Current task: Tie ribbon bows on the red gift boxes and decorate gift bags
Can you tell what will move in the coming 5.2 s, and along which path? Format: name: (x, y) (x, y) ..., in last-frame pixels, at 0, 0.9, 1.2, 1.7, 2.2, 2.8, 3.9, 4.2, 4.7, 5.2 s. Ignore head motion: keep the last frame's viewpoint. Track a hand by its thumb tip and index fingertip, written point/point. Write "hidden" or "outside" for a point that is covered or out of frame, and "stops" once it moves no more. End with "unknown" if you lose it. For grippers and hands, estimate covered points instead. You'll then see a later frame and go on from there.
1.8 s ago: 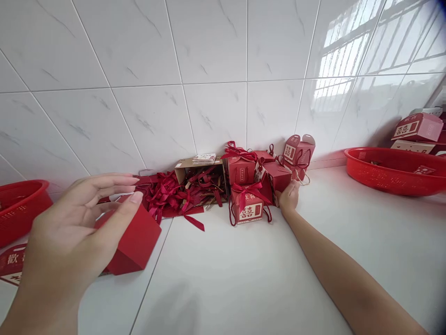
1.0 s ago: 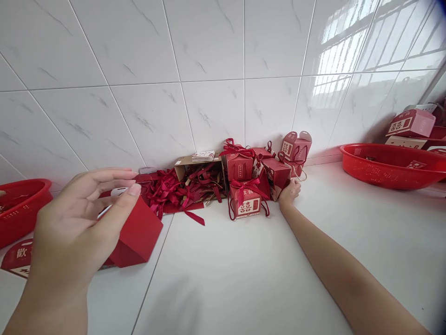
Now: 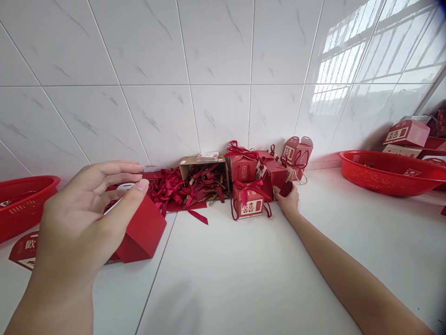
red wedge-shaped gift bag: (141, 229) (131, 231) (149, 210) (164, 221) outside hidden (124, 252) (148, 253) (160, 247) (162, 248)
white wedding couple card: hidden hidden hidden hidden (203, 159) (199, 154) (133, 208) (162, 219) (165, 222) (166, 224)
left hand: (150, 184)/(141, 170) (134, 216)/(114, 201) (142, 201)/(124, 173) (145, 175)/(148, 183) outside outside (107, 177)/(115, 199) (126, 178)/(130, 194) (158, 189)/(152, 191) (162, 191)/(152, 193)

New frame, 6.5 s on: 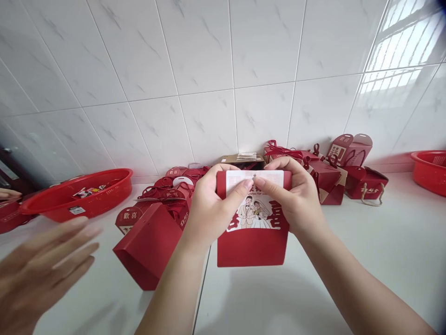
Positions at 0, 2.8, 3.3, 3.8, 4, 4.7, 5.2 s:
red wedge-shaped gift bag: (253, 221) hidden hidden hidden (236, 234) (240, 219) (242, 221)
white wedding couple card: (254, 201) hidden hidden hidden (242, 213) (255, 200) (260, 201)
dark red strap with gold stud: hidden hidden hidden (268, 222) (266, 229) (273, 215) (280, 222)
right hand: (257, 179)/(270, 173) (248, 185)/(251, 182) (264, 162)/(263, 157) (298, 203)/(294, 210) (297, 219)/(284, 234) (295, 199)/(272, 209) (301, 199)/(277, 210)

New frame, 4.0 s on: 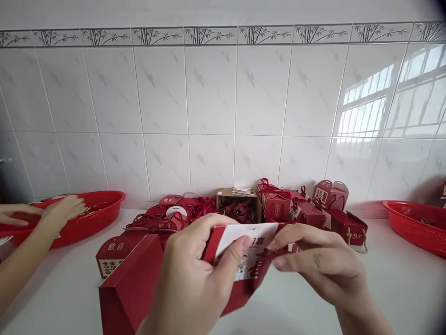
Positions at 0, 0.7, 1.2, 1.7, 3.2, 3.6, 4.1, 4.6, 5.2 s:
red wedge-shaped gift bag: (240, 267) (242, 255) (244, 258) (249, 265) (277, 271) (273, 318) (271, 295) (275, 304) (269, 291)
white wedding couple card: (245, 249) (255, 239) (258, 240) (255, 245) (285, 270) (282, 318) (307, 300) (280, 310) (271, 283)
dark red strap with gold stud: (263, 264) (269, 253) (274, 260) (278, 260) hidden hidden hidden (299, 304) (284, 275)
left hand: (243, 232)/(239, 234) (253, 238)/(257, 244) (256, 242)/(262, 247) (257, 237)/(258, 241) (292, 313)/(295, 279) (286, 289)/(304, 303) (300, 309)/(304, 311) (290, 283)/(285, 284) (259, 239)/(256, 248)
right hand: (288, 258)/(277, 267) (286, 241)/(268, 247) (291, 241)/(272, 249) (292, 242)/(269, 247) (302, 288)/(313, 275) (302, 327)/(310, 297) outside/(309, 300) (305, 310)/(299, 268) (272, 257)/(280, 244)

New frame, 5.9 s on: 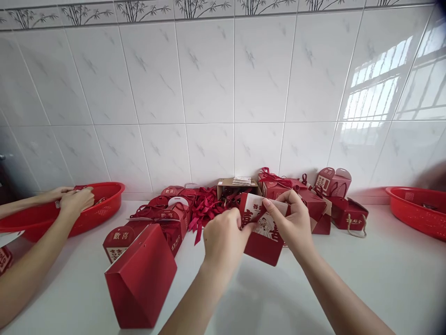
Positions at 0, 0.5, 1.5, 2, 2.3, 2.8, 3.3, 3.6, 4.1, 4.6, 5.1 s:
red wedge-shaped gift bag: (263, 231) (256, 235) (260, 240) (260, 237) (259, 236) (262, 234) (280, 226) (280, 229) (273, 229) (272, 238) (270, 247)
white wedding couple card: (265, 219) (257, 224) (264, 241) (265, 238) (264, 237) (268, 234) (282, 227) (281, 231) (274, 230) (273, 235) (273, 242)
dark red strap with gold stud: (255, 216) (232, 207) (250, 256) (247, 255) (248, 258) (257, 270) (273, 267) (266, 266) (265, 263) (260, 251) (253, 243)
left hand: (252, 221)/(239, 230) (219, 204)/(215, 211) (240, 238)/(259, 236) (250, 244)/(266, 245) (252, 246)/(269, 245) (249, 259)/(269, 253) (257, 244)/(286, 247) (260, 248)/(284, 249) (263, 243)/(259, 225) (262, 235)/(245, 217) (258, 230)/(246, 217)
right hand: (266, 198)/(280, 208) (259, 204)/(273, 212) (265, 259)/(278, 264) (265, 256)/(281, 263) (265, 256)/(281, 263) (274, 253)/(286, 259) (282, 247)/(286, 233) (287, 253)/(284, 247) (283, 249)/(282, 248) (270, 241)/(268, 233) (267, 234)/(265, 236)

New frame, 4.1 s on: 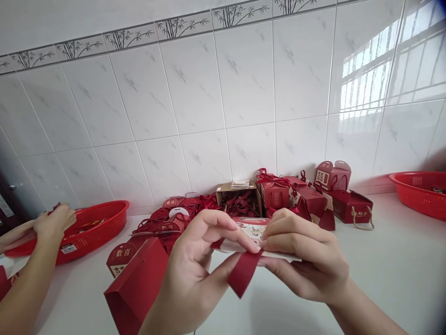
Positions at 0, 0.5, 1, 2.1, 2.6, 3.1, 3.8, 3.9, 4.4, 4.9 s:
red wedge-shaped gift bag: (252, 236) (252, 246) (252, 255) (223, 279) (227, 260) (231, 222) (295, 188) (289, 198) (291, 227) (292, 236)
white wedding couple card: (254, 237) (255, 242) (256, 249) (222, 261) (207, 241) (209, 217) (275, 191) (271, 199) (280, 231) (282, 243)
dark red strap with gold stud: (244, 273) (242, 260) (237, 252) (213, 222) (176, 205) (167, 203) (240, 196) (237, 207) (242, 234) (244, 245)
left hand: (244, 252)/(236, 234) (244, 243)/(227, 227) (242, 237)/(230, 226) (220, 219)/(216, 219) (183, 202)/(168, 202) (178, 197)/(176, 199) (241, 209)/(223, 185) (243, 216)/(229, 186) (240, 236)/(235, 205) (238, 233)/(236, 220)
right hand: (263, 256)/(262, 255) (252, 248)/(249, 241) (249, 242)/(249, 243) (258, 299)/(247, 265) (283, 334)/(247, 241) (269, 268)/(257, 218) (331, 182)/(320, 184) (323, 186)/(313, 191) (314, 195)/(300, 204) (315, 198)/(297, 202)

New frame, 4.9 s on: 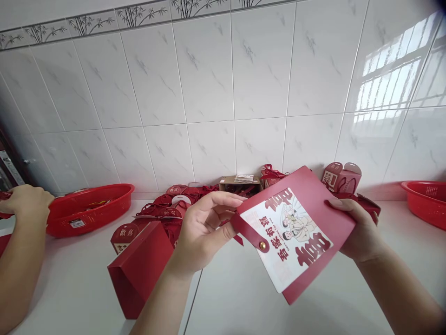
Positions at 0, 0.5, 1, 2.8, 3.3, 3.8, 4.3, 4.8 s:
red wedge-shaped gift bag: (296, 231) (298, 239) (284, 190) (301, 200) (304, 200) (304, 200) (298, 194) (300, 194)
white wedding couple card: (286, 236) (290, 246) (273, 190) hidden hidden hidden hidden hidden
dark red strap with gold stud: (249, 234) (250, 244) (243, 182) hidden hidden hidden hidden hidden
faceted red gift box with tan corners: (335, 202) (335, 202) (335, 202) (335, 202) (335, 202) (359, 195) (364, 197) (353, 197)
left hand: (243, 221)/(242, 208) (244, 231)/(239, 220) (232, 202)/(222, 173) unknown
right hand: (325, 196)/(304, 199) (325, 199)/(311, 207) (329, 184)/(312, 182) (290, 188)/(296, 184) (356, 208)/(359, 202) (341, 215)/(343, 206) (345, 217)/(340, 211) (335, 213)/(334, 211)

